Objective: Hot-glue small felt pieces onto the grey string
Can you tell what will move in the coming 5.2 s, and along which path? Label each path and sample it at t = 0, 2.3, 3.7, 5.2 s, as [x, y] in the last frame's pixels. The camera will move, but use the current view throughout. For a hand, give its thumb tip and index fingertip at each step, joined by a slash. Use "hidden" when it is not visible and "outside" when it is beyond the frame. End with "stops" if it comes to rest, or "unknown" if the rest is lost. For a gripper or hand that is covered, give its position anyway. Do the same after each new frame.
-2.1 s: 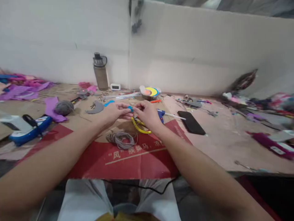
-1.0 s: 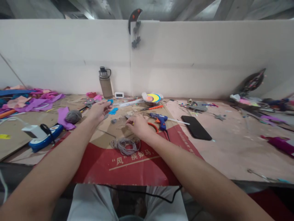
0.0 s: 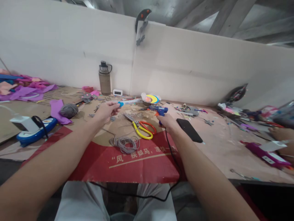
small blue felt piece: [121, 104] [127, 107] [125, 107] [129, 110]
blue hot glue gun: hidden [147, 109] [156, 114] [160, 119]
left hand: [120, 104]/[120, 105] [128, 108]/[126, 109] [125, 107]/[123, 108] [130, 110]/[130, 110]

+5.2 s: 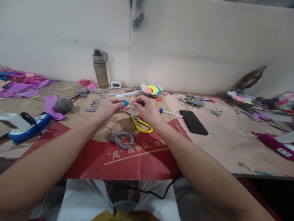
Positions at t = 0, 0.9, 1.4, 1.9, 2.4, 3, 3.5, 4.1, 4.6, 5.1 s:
small blue felt piece: [125, 103] [129, 106] [130, 107] [129, 106] [128, 107] [129, 107] [128, 107] [130, 106] stops
left hand: [126, 103]/[126, 103] [131, 106]/[131, 105] [132, 108]/[132, 105] [132, 107]/[131, 108] [132, 106]/[130, 107] [132, 107]/[131, 108] [131, 106]/[129, 108] [132, 106]/[133, 106] [133, 107]/[132, 108] [132, 106]/[132, 108]

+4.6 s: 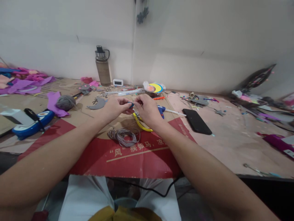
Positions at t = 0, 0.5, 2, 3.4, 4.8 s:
small blue felt piece: [131, 105] [132, 105] hidden [117, 88] [123, 94]
blue hot glue gun: [161, 110] [161, 110] [161, 110] [159, 91] [144, 95]
left hand: [135, 105]/[134, 106] [134, 104]/[134, 106] [106, 85]/[107, 85] [116, 88]/[115, 89] [120, 94]/[122, 95]
right hand: [135, 101]/[136, 104] [135, 100]/[136, 104] [125, 105]/[124, 107] [155, 100]/[154, 96] [139, 103]/[138, 96]

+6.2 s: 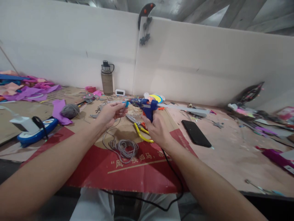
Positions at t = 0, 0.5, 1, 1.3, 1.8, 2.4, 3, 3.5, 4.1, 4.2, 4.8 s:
small blue felt piece: [127, 104] [126, 104] [127, 105] [127, 105] [126, 104] [125, 102] [127, 105] [127, 107] [132, 110] stops
blue hot glue gun: [148, 107] [148, 107] [148, 107] [148, 107] [148, 107] [149, 107] [158, 113] [162, 120] stops
left hand: [126, 104]/[126, 105] [125, 103]/[125, 104] [125, 104]/[125, 105] [126, 104]/[126, 105] [127, 104]/[126, 104] [125, 102]/[123, 103] [126, 106]/[126, 106] [126, 108]/[127, 107] [133, 110]/[133, 109] stops
right hand: [143, 114]/[143, 110] [143, 115]/[143, 110] [144, 115]/[143, 109] [144, 115]/[143, 110] [144, 115]/[143, 108] [144, 115]/[144, 109] [156, 117]/[159, 117] [127, 111]/[134, 107] [136, 107]/[136, 110] stops

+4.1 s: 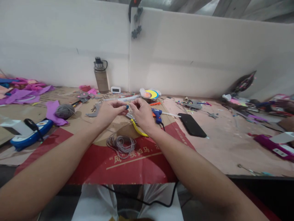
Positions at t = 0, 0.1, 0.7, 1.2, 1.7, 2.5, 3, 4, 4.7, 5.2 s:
small blue felt piece: [127, 107] [127, 107] [127, 107] [126, 107] [126, 108] [127, 109] [128, 109] [127, 108] [115, 99] [110, 93]
left hand: [129, 106]/[128, 105] [129, 106]/[128, 106] [128, 106]/[127, 107] [128, 106]/[126, 107] [127, 104]/[127, 108] [127, 108]/[127, 110] [128, 106]/[130, 108] [127, 106]/[126, 108] [114, 96]/[113, 97] [108, 92]/[107, 92]
right hand: [131, 103]/[131, 107] [131, 103]/[131, 106] [130, 104]/[132, 108] [129, 105]/[131, 110] [130, 106]/[130, 109] [130, 107]/[129, 109] [131, 107]/[132, 110] [130, 108]/[131, 111] [122, 113]/[121, 116] [149, 104]/[150, 106]

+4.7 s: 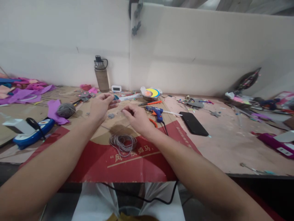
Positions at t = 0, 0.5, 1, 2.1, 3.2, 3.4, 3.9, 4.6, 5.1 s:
small blue felt piece: [116, 98] [110, 92] [116, 96] [121, 100] [122, 100] [122, 100] [121, 100] [117, 98] [121, 99]
blue hot glue gun: [157, 112] [154, 110] [155, 108] [141, 100] [141, 100] [141, 101] [142, 101] [144, 100] [156, 112]
left hand: [114, 95]/[113, 96] [108, 90]/[107, 90] [114, 95]/[113, 96] [121, 98]/[120, 100] [122, 98]/[120, 100] [121, 98]/[119, 100] [121, 98]/[119, 100] [117, 96]/[116, 98] [120, 100]/[121, 100]
right hand: [123, 111]/[121, 114] [150, 103]/[151, 105] [154, 111]/[156, 113] [138, 110]/[138, 102] [138, 110]/[138, 99] [138, 111]/[138, 98] [138, 111]/[138, 98] [141, 109]/[141, 101] [155, 110]/[159, 111]

